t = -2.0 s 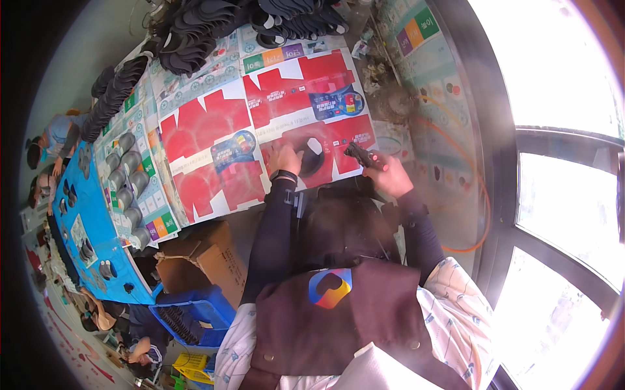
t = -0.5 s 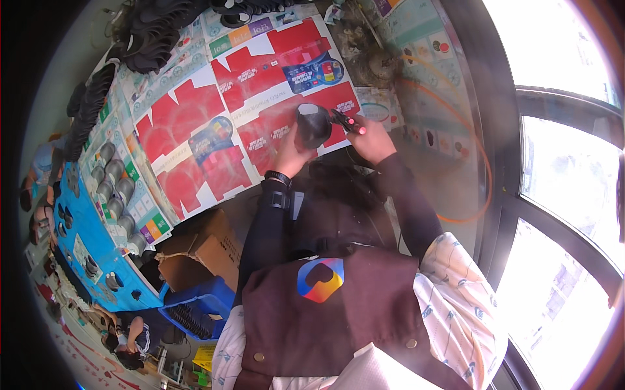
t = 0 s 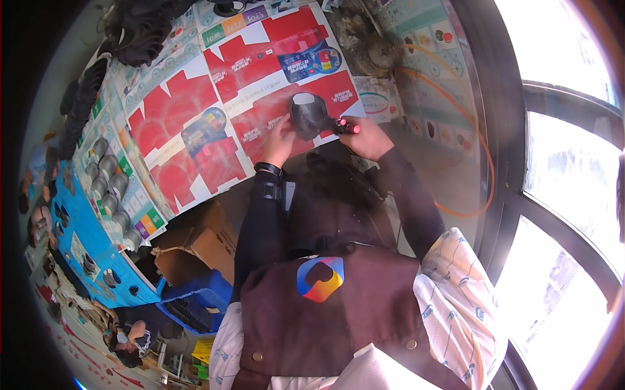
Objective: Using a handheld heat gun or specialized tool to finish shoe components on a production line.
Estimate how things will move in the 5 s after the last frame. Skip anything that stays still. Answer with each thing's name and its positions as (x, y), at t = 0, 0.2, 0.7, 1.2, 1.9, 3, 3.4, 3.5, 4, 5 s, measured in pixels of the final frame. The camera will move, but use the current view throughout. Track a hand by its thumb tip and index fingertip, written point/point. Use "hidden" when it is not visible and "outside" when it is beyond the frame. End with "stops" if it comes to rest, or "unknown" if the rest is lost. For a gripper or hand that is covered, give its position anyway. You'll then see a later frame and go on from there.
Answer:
black spray gun with hoses: (341, 127) (342, 128) (346, 116) (337, 121) (336, 113) (333, 118) (371, 106) (362, 101) (309, 95) (352, 161)
black toe cap with white patch: (309, 115) (309, 114) (312, 114) (307, 115) (309, 114) (303, 114) (257, 118) (175, 142) (142, 196) (131, 200)
left hand: (292, 129)/(287, 111) (293, 128)/(288, 111) (296, 127)/(292, 112) (290, 118)/(284, 112) (261, 126)/(262, 121) (288, 117)/(285, 119) (243, 125)/(239, 122) (180, 156)/(173, 154) (155, 196)/(156, 201) (129, 40)/(129, 41)
right hand: (342, 133)/(342, 125) (342, 134)/(342, 126) (347, 126)/(346, 117) (337, 131)/(336, 132) (336, 120)/(334, 122) (342, 128)/(340, 123) (378, 118)/(370, 110) (368, 113)/(358, 104) (316, 107)/(309, 101) (351, 168)/(347, 154)

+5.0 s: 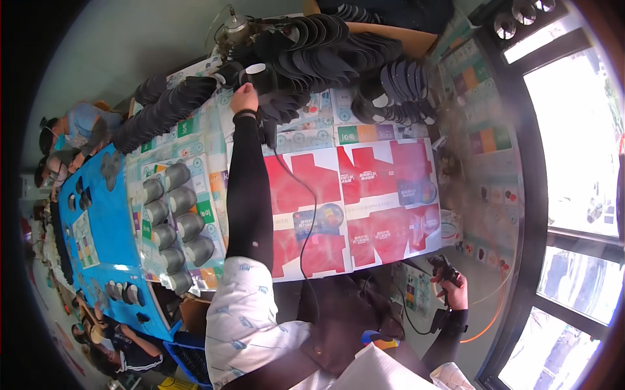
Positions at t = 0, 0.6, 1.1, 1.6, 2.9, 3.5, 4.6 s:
black spray gun with hoses: (443, 270) (427, 228) (416, 236) (381, 211) (383, 218) (382, 230) (376, 208)
black toe cap with white patch: (258, 78) (349, 263) (357, 219) stops
left hand: (238, 87)/(235, 88) (331, 252)/(330, 246) (338, 211)/(331, 211) (336, 212)/(330, 210) (337, 212)/(333, 207) (337, 213)/(333, 209) (317, 221)/(313, 215)
right hand: (442, 275)/(439, 265) (429, 234)/(428, 224) (420, 245)/(418, 237) (385, 218)/(384, 214) (387, 222)/(384, 216) (386, 233)/(384, 228) (379, 217)/(378, 217)

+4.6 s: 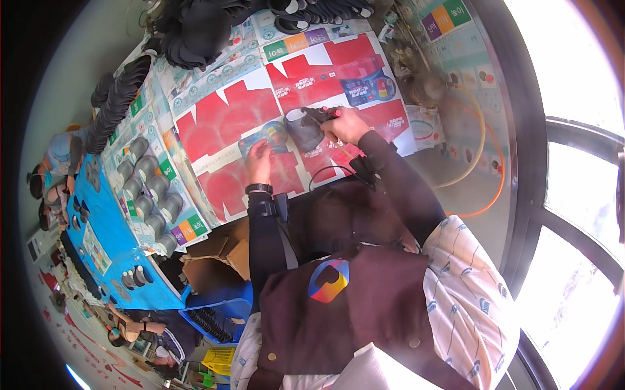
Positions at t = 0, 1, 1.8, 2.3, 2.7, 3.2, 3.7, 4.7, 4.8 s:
black spray gun with hoses: (322, 115) (331, 129) (388, 121) (365, 115) (374, 116) (390, 135) (393, 140) (340, 145) (340, 145)
black toe cap with white patch: (303, 130) (303, 130) (247, 164) (194, 217) (186, 228) stops
black toe cap with white patch: hidden hidden hidden hidden hidden hidden (208, 35) (263, 170) (265, 167)
left hand: (269, 141)/(267, 137) (273, 139)/(273, 137) (240, 177)/(237, 174) (197, 233)/(194, 233) (186, 161)/(184, 159) (207, 53)/(205, 62) (209, 28)/(203, 30) (278, 186)/(273, 178) (285, 186)/(281, 178)
right hand: (326, 124)/(329, 125) (336, 135)/(338, 132) (391, 130)/(382, 123) (367, 126)/(357, 121) (368, 126)/(362, 120) (392, 145)/(388, 137) (397, 150)/(390, 143) (348, 155)/(342, 146) (346, 157)/(340, 148)

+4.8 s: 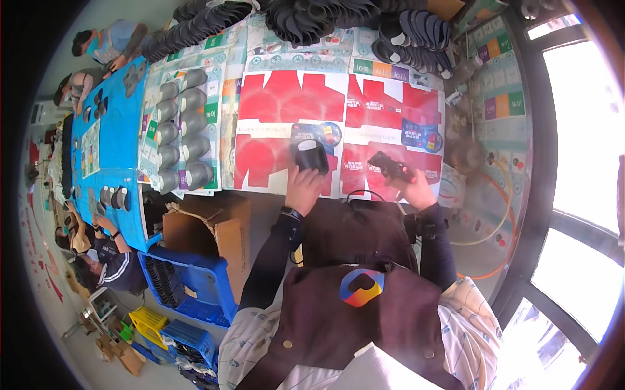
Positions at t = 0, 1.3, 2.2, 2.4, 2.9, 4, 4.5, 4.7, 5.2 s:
black spray gun with hoses: (391, 167) (289, 148) (295, 150) (295, 158) (293, 161) (293, 142) (285, 148) (290, 144) (286, 161)
black toe cap with white patch: (311, 156) (273, 153) stops
left hand: (319, 182)/(319, 173) (273, 156)/(270, 152) (273, 154)/(273, 152) (271, 154)/(271, 152) (272, 154)/(273, 153) (258, 157)/(260, 156) (242, 162)/(244, 162) (244, 160)/(246, 161) (253, 155)/(253, 156)
right hand: (392, 179)/(389, 170) (292, 153)/(295, 146) (297, 159)/(301, 155) (296, 163)/(300, 156) (293, 168)/(298, 159) (296, 149)/(299, 149) (292, 153)/(295, 154) (293, 153)/(296, 151) (296, 165)/(295, 158)

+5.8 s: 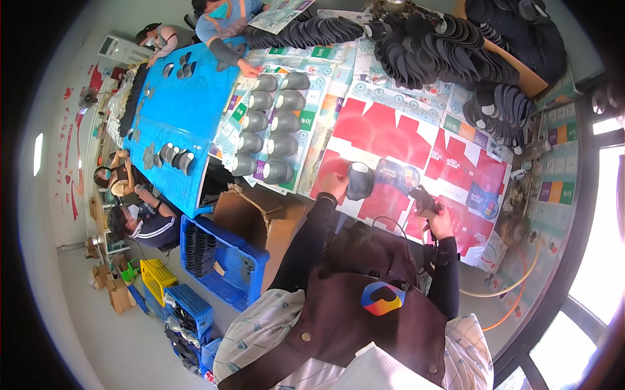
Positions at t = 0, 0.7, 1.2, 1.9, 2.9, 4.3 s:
black spray gun with hoses: (425, 201) (440, 202) (435, 202) (426, 199) (415, 197) (412, 215)
black toe cap with white patch: (359, 181) (368, 188) (330, 160) (322, 144) (298, 147) (287, 73)
left hand: (346, 175)/(342, 176) (353, 178)/(348, 179) (313, 161)/(320, 149) (311, 142)/(328, 135) (290, 147)/(306, 143) (287, 81)/(286, 77)
right hand: (423, 209)/(421, 201) (439, 209)/(436, 201) (432, 208)/(430, 201) (424, 208)/(421, 201) (413, 207)/(412, 197) (409, 224)/(411, 214)

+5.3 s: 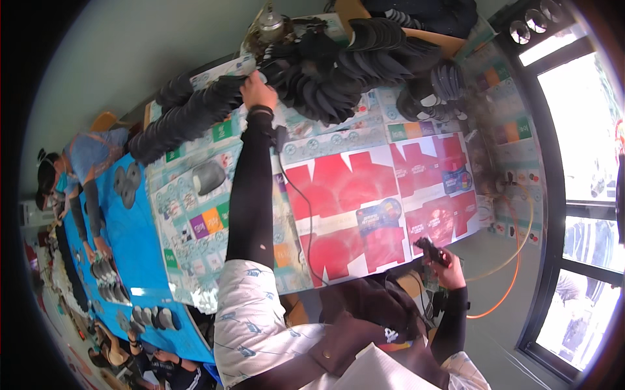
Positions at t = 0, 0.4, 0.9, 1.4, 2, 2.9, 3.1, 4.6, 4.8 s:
black spray gun with hoses: (432, 253) (434, 266) (448, 236) (448, 228) (404, 235) (403, 241) stops
black toe cap with white patch: (264, 75) (264, 64) (325, 169) (357, 237) (365, 234) (368, 234) (367, 233) stops
left hand: (268, 83)/(257, 70) (267, 65)/(266, 63) (320, 181)/(327, 172) (359, 240)/(346, 235) (357, 235)/(349, 232) (361, 241)/(353, 234) (358, 239)/(352, 232) (358, 237)/(350, 232) (352, 236)/(346, 231)
right hand: (432, 263)/(430, 250) (440, 278)/(439, 267) (450, 247)/(446, 233) (449, 237)/(443, 231) (412, 242)/(407, 234) (406, 247)/(404, 240) (411, 247)/(409, 241) (408, 249)/(407, 245) (403, 250)/(401, 244)

